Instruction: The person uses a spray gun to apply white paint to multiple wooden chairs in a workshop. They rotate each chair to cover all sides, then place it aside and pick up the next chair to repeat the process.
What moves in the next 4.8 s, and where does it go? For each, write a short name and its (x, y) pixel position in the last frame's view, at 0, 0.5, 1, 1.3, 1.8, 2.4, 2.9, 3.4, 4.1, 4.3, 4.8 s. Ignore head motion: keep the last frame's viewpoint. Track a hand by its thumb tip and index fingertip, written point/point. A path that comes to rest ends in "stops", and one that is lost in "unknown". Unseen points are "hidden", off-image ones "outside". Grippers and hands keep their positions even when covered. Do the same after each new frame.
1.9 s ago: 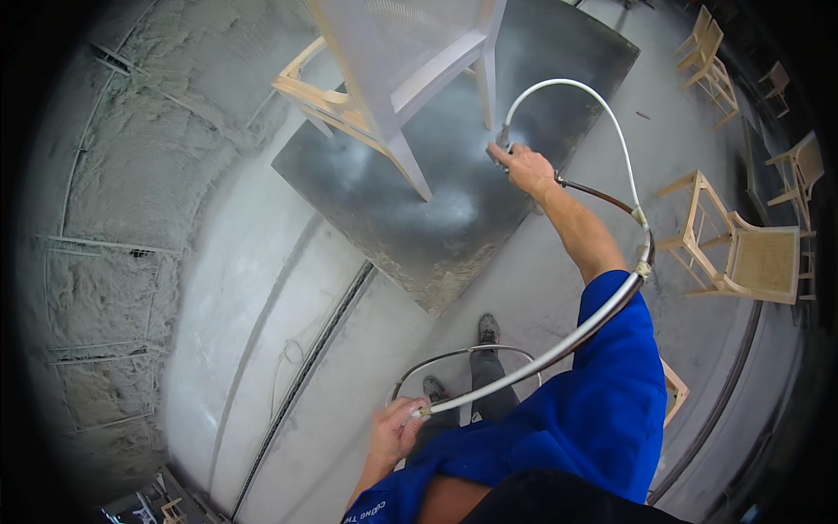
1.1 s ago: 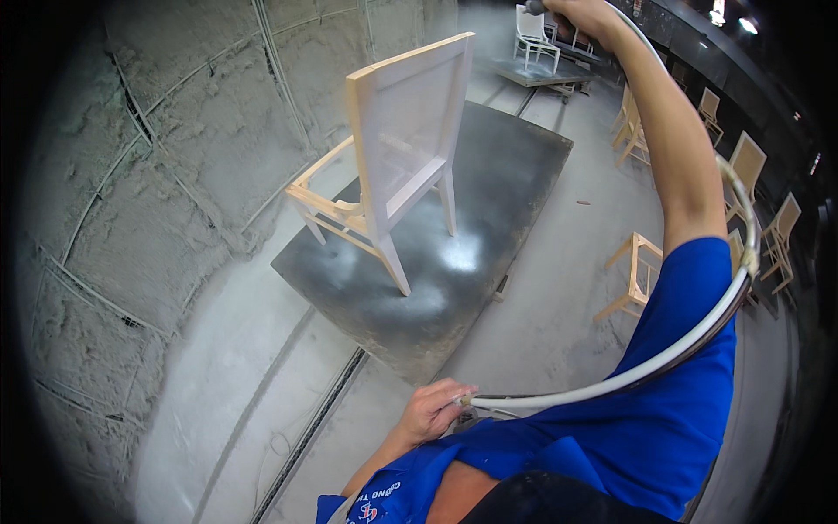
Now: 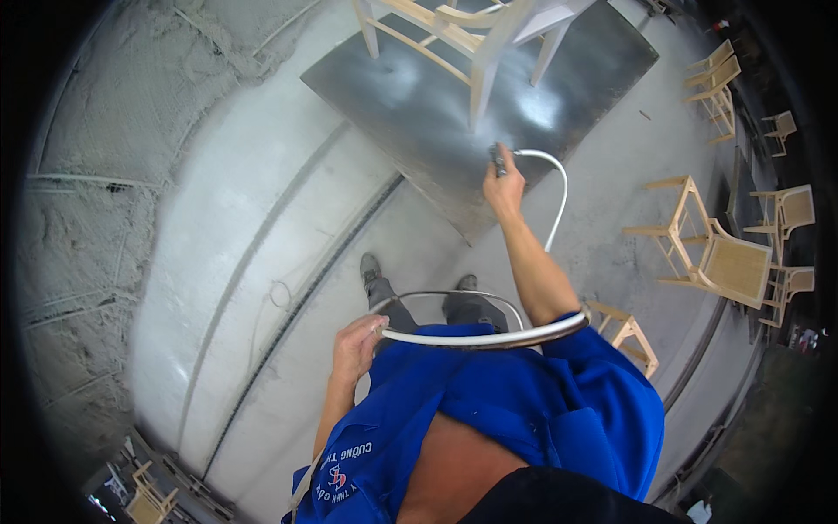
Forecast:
metal spray gun: (499, 159) (366, 54) (497, 161) (479, 156) (525, 187) (637, 130) hidden outside hidden hidden outside
white and brown spray hose: (557, 330) (422, 197) (469, 367) (545, 347) (639, 289) (728, 224) (775, 154) (780, 137) hidden hidden (762, 74)
wooden cane-back chair: (471, 29) (471, 29) (471, 29) (471, 29) (532, 46) (436, 31) outside outside stops
left hand: (384, 334)/(386, 321) (292, 299)/(296, 286) (321, 245)/(332, 234) (349, 29)/(347, 29) outside (325, 92)/(308, 126) (487, 89)/(498, 101) (593, 78)/(593, 86) (641, 158)/(638, 150) (640, 162)/(639, 152) (610, 175)/(611, 164)
right hand: (490, 164)/(496, 142) (356, 56)/(368, 35) (486, 164)/(513, 141) (483, 187)/(473, 141) (527, 208)/(519, 173) (640, 151)/(634, 115) unknown

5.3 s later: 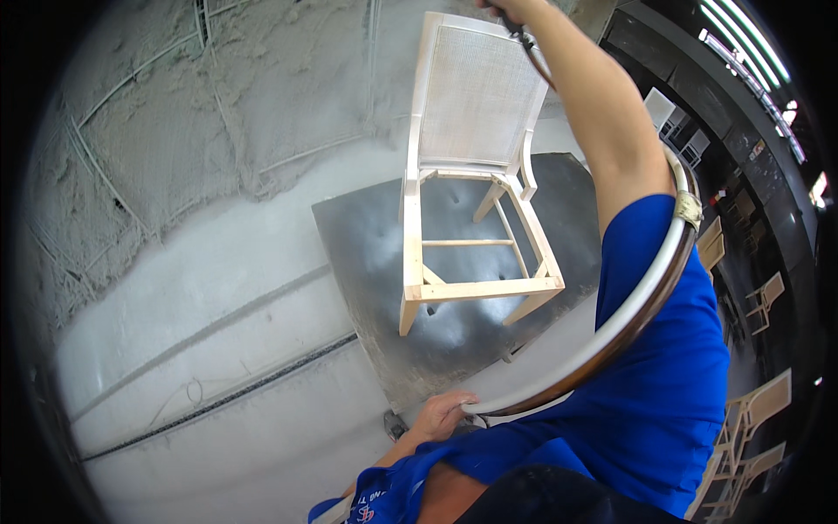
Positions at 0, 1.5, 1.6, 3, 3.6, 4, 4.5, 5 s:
metal spray gun: (511, 22) (358, 220) (361, 218) (468, 216) (490, 239) (475, 190) (493, 165) (525, 206)
white and brown spray hose: (674, 249) (486, 269) (479, 295) (461, 349) (518, 363) (493, 333) (490, 314) (504, 337)
wooden cane-back chair: (471, 183) (471, 183) (471, 183) (404, 148) (434, 156) (466, 163) (474, 172) (485, 172)
left hand: (469, 407)/(474, 398) (436, 458)/(440, 442) (433, 455)/(439, 438) (438, 95)/(429, 76) (438, 114)/(429, 101) (454, 148)/(450, 138) (460, 153)/(458, 144) (456, 147)/(454, 137)
right hand: outside (359, 222)/(362, 215) (360, 217)/(361, 211) (472, 212)/(466, 211) (489, 240)/(494, 226) (477, 189)/(479, 176) (494, 169)/(495, 157) (520, 208)/(529, 201)

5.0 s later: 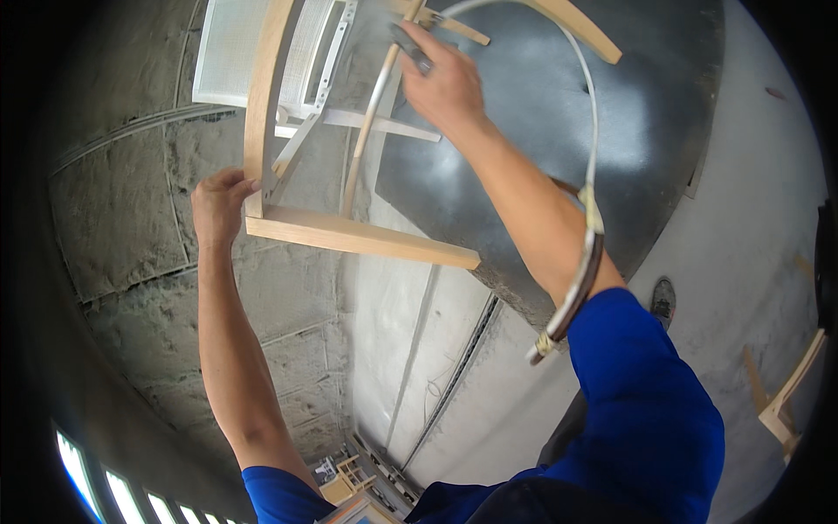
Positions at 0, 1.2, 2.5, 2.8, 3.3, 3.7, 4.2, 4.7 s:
metal spray gun: (411, 47) (583, 212) hidden outside hidden hidden hidden hidden
white and brown spray hose: (576, 295) (596, 470) hidden hidden hidden hidden hidden hidden
wooden cane-back chair: (327, 98) (337, 77) (442, 127) stops
left hand: (255, 183)/(247, 173) (278, 157)/(266, 148) unknown
right hand: (407, 63)/(409, 32) (562, 240)/(590, 184) unknown

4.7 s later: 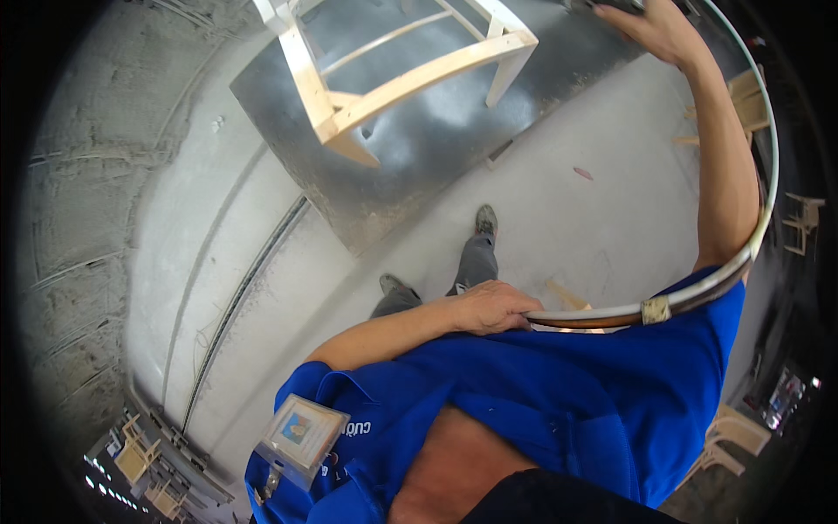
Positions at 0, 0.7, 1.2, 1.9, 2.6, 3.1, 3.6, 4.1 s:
metal spray gun: (609, 5) (523, 195) (510, 179) (473, 166) (492, 210) (383, 224) (527, 9) (534, 3)
white and brown spray hose: (668, 307) (498, 389) (502, 318) (517, 323) (493, 368) (375, 409) (454, 303) (475, 183)
left hand: (524, 330)/(532, 320) (403, 367)/(410, 360) (427, 371)/(429, 356) (437, 367)/(443, 354) (393, 367)/(404, 359) (293, 350)/(298, 344) (291, 277)/(300, 264) (312, 225)/(328, 207)
right hand: (594, 5)/outside (510, 198)/(526, 177) (513, 168)/(513, 169) (467, 162)/(463, 158) (488, 212)/(491, 197) (383, 235)/(380, 208) (500, 11)/(526, 0) (512, 3)/outside

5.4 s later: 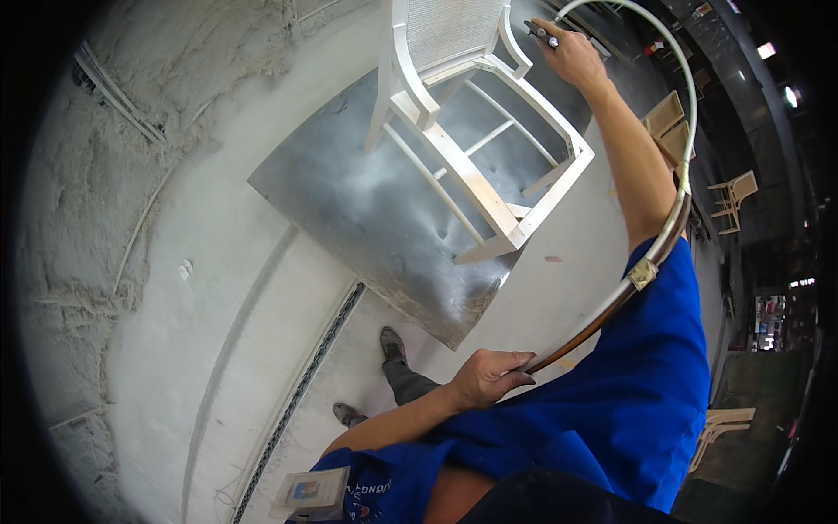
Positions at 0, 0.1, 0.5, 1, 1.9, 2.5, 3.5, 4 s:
metal spray gun: (542, 34) (538, 32) (516, 61) (599, 133) (516, 339) (460, 275) (445, 129) outside
white and brown spray hose: (644, 272) (636, 268) (639, 298) (675, 382) (459, 510) (440, 430) (426, 330) (568, 251)
left hand: (530, 382)/(533, 360) (526, 385)/(528, 363) (516, 397)/(520, 379) (516, 443)/(529, 426) (365, 505)/(372, 496) (364, 452)/(370, 436) (377, 427)/(377, 407) (319, 443)/(311, 434)
right hand: (540, 41)/(533, 21) (528, 40)/(528, 24) (512, 74)/(509, 64) (596, 143)/(600, 136) (512, 334)/(516, 334) (453, 273)/(469, 267) (430, 125)/(447, 117) outside

